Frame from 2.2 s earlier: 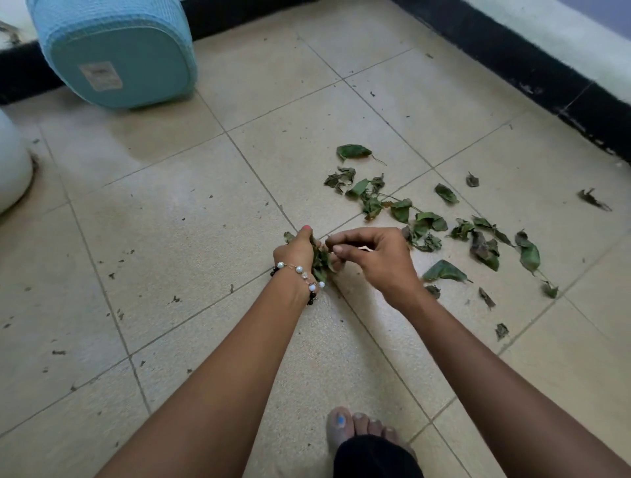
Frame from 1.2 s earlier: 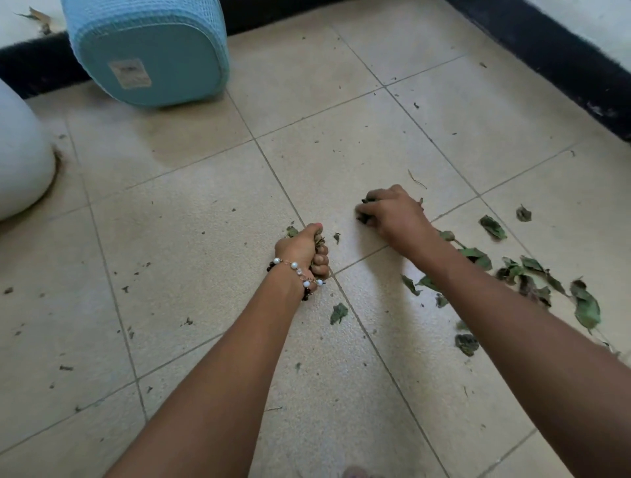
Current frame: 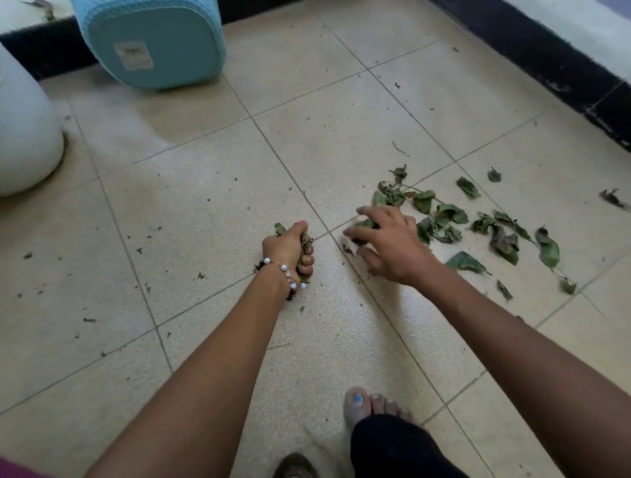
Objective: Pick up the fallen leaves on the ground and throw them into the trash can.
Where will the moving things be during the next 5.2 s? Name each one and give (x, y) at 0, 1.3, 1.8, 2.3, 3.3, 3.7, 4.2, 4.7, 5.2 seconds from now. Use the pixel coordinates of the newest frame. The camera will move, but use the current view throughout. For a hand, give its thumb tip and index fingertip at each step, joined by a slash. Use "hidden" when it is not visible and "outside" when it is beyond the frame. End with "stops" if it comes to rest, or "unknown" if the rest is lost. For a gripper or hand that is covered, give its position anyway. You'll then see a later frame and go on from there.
bunch of wilted green leaves: (303, 244) (356, 223) (574, 209) outside outside outside hidden hidden hidden
bunch of wilted green leaves: (463, 225) (463, 225) (463, 225) (463, 225) (463, 225) (463, 225) (463, 225) (463, 225) (416, 149)
left hand: (308, 227)/(304, 241) (351, 196)/(364, 205) outside unknown
right hand: (356, 246)/(343, 224) (375, 215)/(371, 206) outside unknown

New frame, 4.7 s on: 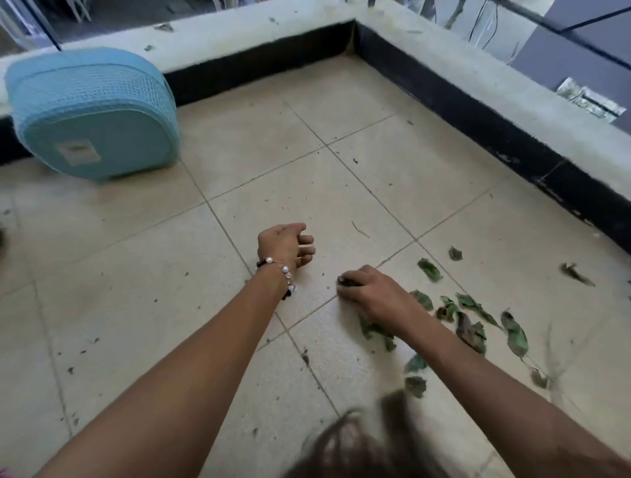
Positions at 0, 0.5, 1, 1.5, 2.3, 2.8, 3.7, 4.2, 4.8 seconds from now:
bunch of wilted green leaves: (446, 312) (356, 265) (340, 294) (362, 312) (366, 304) (409, 312) (365, 305) (357, 300) (429, 343)
left hand: (302, 230)/(306, 232) (343, 239)/(379, 256) (340, 268)/(344, 271) (371, 285)/(372, 297) (365, 276)/(371, 295) (411, 287)/(428, 306) (364, 290)/(366, 290) (359, 281)/(362, 292) (437, 316)/(454, 341)
right hand: (346, 295)/(336, 288) (358, 268)/(340, 244) (360, 335)/(354, 304) (407, 295)/(407, 287) (398, 351)/(381, 328) (420, 305)/(420, 290) (412, 352)/(409, 341) (402, 334)/(392, 326) (453, 356)/(437, 334)

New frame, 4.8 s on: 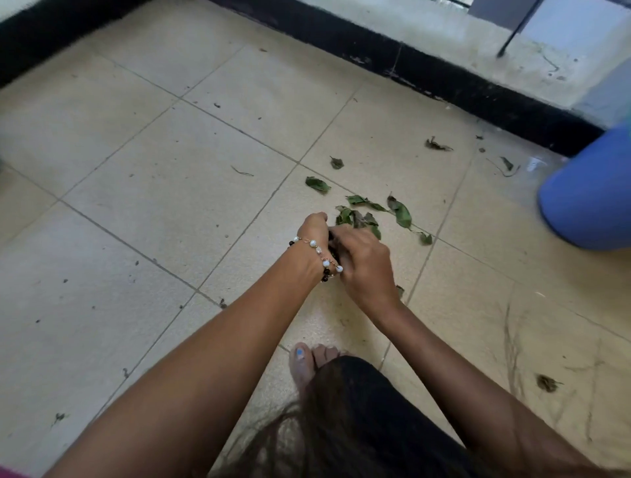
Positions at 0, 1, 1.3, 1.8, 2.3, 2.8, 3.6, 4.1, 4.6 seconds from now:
bunch of wilted green leaves: (332, 246) (341, 265) (382, 265) (453, 314) (444, 307) (352, 239) (311, 229) (306, 219) (282, 213)
left hand: (328, 220)/(346, 234) (341, 228)/(347, 246) (387, 235)/(394, 262) (466, 275)/(472, 298) (455, 274)/(460, 293) (352, 215)/(359, 226) (307, 200)/(318, 215) (290, 182)/(306, 196) (283, 194)/(280, 206)
right hand: (339, 243)/(324, 232) (379, 269)/(375, 260) (403, 267)/(400, 265) (514, 342)/(522, 324) (484, 308)/(490, 300) (392, 220)/(386, 206) (335, 198)/(334, 186) (307, 167)/(287, 175) (310, 217)/(294, 192)

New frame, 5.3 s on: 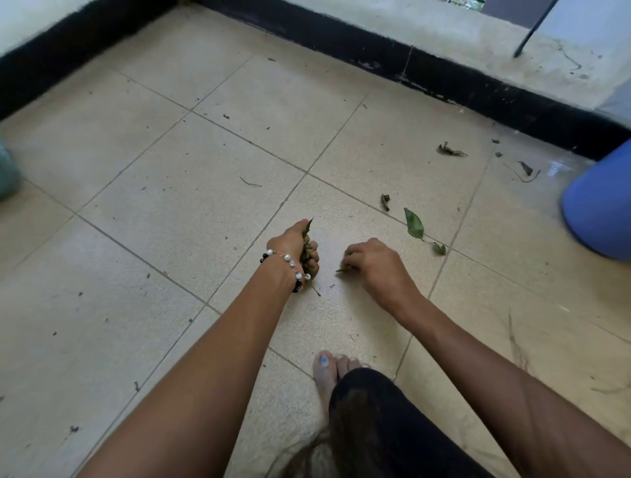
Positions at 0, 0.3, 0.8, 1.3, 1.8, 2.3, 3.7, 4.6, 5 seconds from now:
bunch of wilted green leaves: (307, 251) (353, 247) (345, 238) (303, 243) (335, 248) (362, 261) (384, 185) outside outside
left hand: (307, 224)/(303, 240) (353, 224)/(356, 237) (346, 207)/(348, 226) (298, 206)/(306, 227) (336, 217)/(342, 237) (369, 230)/(370, 252) (390, 155)/(387, 175) outside outside
right hand: (350, 264)/(340, 260) (357, 236)/(347, 223) (363, 200)/(352, 211) (335, 242)/(325, 221) (410, 237)/(405, 220) (448, 277)/(437, 267) (445, 156)/(442, 130) outside outside

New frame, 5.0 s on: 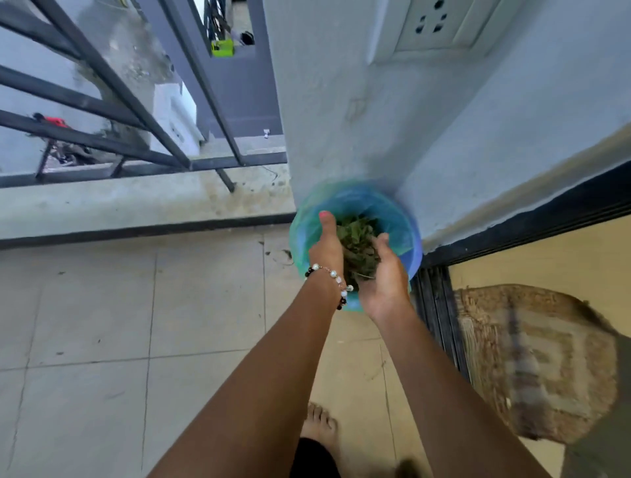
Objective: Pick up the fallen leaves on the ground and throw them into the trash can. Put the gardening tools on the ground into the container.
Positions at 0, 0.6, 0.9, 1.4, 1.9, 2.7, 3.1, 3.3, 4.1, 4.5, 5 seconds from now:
left hand: (331, 200)/(351, 236) (243, 175)/(278, 212) unknown
right hand: (380, 233)/(358, 234) (394, 151)/(359, 192) unknown

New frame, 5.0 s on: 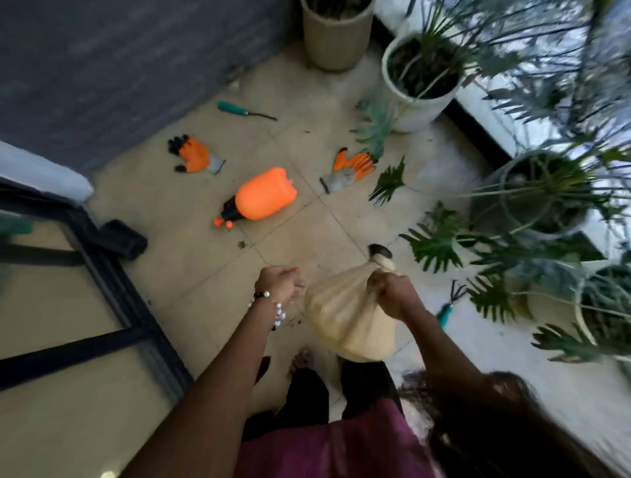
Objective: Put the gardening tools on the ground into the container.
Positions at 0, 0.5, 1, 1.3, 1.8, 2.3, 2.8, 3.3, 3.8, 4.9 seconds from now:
beige watering can: (352, 313) (448, 427) outside outside outside outside outside outside outside hidden
left hand: (296, 271)/(300, 274) (341, 297)/(353, 315) outside outside outside outside outside outside outside unknown
right hand: (383, 292)/(370, 285) (508, 394)/(497, 387) unknown

